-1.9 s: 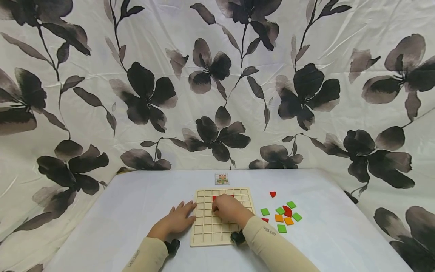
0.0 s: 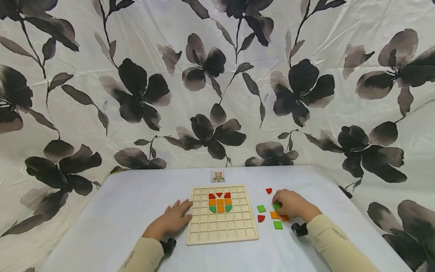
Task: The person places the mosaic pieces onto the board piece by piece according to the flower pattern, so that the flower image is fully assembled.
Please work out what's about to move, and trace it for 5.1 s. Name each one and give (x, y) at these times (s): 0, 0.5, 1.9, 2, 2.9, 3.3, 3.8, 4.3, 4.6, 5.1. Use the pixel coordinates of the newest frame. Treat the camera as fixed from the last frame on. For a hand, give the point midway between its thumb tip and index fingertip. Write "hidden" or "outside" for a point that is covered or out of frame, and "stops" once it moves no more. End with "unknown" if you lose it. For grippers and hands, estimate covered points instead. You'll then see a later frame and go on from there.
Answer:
green square tile: (277, 206) (231, 212) (222, 216) stops
red quarter-circle tile: (285, 210) (285, 210) (285, 210) (285, 210) (285, 210) (284, 209) (283, 209) (282, 208) (256, 204) (234, 211)
right hand: (267, 207) (225, 212) (238, 206) (245, 203) (275, 204) (279, 209) (277, 209) (273, 208) (249, 204) (227, 209)

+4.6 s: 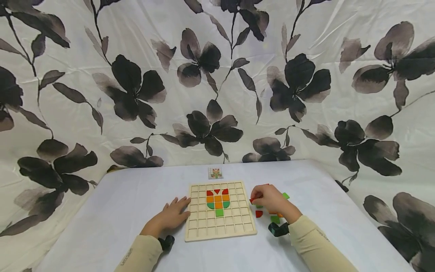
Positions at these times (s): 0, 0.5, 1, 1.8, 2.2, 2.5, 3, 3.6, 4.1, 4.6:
red quarter-circle tile: (253, 200) (231, 208) (227, 212) stops
right hand: (246, 200) (224, 206) (222, 211) (220, 213) (218, 210) (218, 209) (220, 210) (221, 211) (261, 195) (268, 200)

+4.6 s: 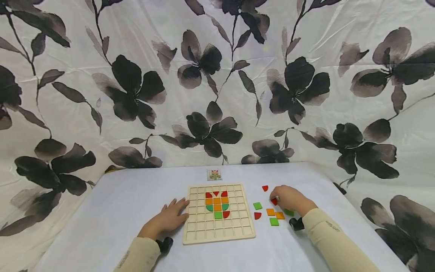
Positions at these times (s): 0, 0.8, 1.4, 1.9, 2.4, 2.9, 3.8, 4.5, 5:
red quarter-circle tile: (275, 201) (274, 206) (256, 202) (213, 211) (209, 212) (209, 213) stops
green square tile: (258, 206) (258, 206) (258, 206) (258, 206) (258, 206) (258, 206) (258, 206) (248, 206) (236, 213)
right hand: (267, 201) (267, 209) (245, 204) (204, 214) (200, 216) (202, 215) (252, 201) (240, 205) (227, 213)

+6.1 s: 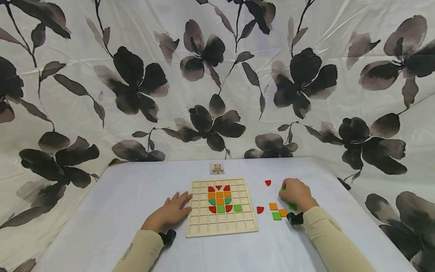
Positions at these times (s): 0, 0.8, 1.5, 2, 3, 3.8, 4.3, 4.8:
green square tile: (282, 191) (218, 201) (203, 212) stops
green square tile: (277, 216) (277, 216) (277, 216) (277, 216) (277, 216) (238, 212) (223, 215) (222, 218)
right hand: (275, 192) (210, 202) (195, 211) (204, 210) (268, 212) (229, 213) (214, 215) (214, 218)

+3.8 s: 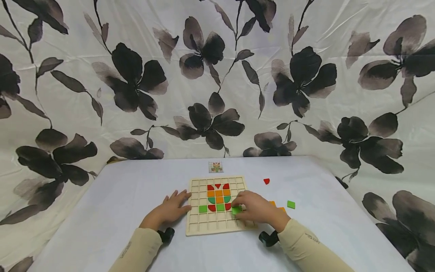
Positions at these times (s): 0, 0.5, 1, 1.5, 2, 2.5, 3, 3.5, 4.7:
green square tile: (237, 211) (222, 213) stops
orange square tile: (273, 203) (273, 203) (273, 203) (273, 203) (273, 203) (272, 204) (238, 211) (230, 214) (230, 215)
right hand: (228, 211) (213, 213) (213, 216) (229, 210) (263, 205) (263, 205) (232, 210) (223, 214) (271, 212)

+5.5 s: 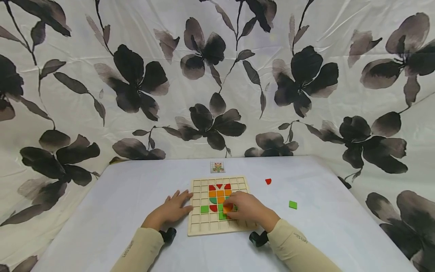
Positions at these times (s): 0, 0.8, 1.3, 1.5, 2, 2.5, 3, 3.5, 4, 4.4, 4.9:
orange square tile: (228, 209) (214, 216) stops
red quarter-circle tile: (260, 208) (260, 208) (260, 208) (260, 208) (260, 208) (260, 207) (255, 205) (242, 212) stops
right hand: (219, 210) (205, 217) (217, 213) (231, 208) (256, 208) (252, 209) (247, 205) (233, 210) (232, 212) (230, 212) (260, 181)

